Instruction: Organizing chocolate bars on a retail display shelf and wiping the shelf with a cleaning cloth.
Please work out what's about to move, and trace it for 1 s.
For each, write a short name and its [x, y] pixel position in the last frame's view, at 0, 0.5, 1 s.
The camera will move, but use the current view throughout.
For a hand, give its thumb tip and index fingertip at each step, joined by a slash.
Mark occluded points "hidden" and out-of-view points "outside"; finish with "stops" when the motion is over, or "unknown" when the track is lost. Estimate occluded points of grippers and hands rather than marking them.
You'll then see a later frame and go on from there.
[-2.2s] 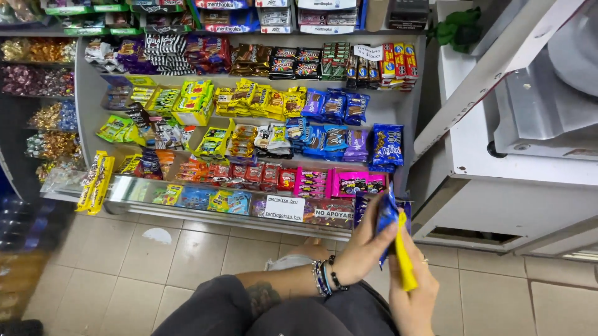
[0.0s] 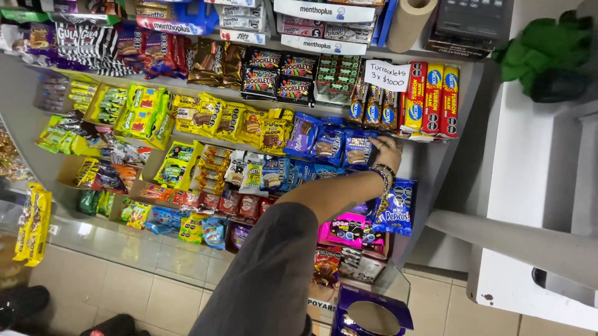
open purple chocolate box: [371, 315] [371, 315] [373, 330]
left hand: [392, 154]/[393, 145] [400, 173]/[395, 171] [354, 328]/[363, 291]

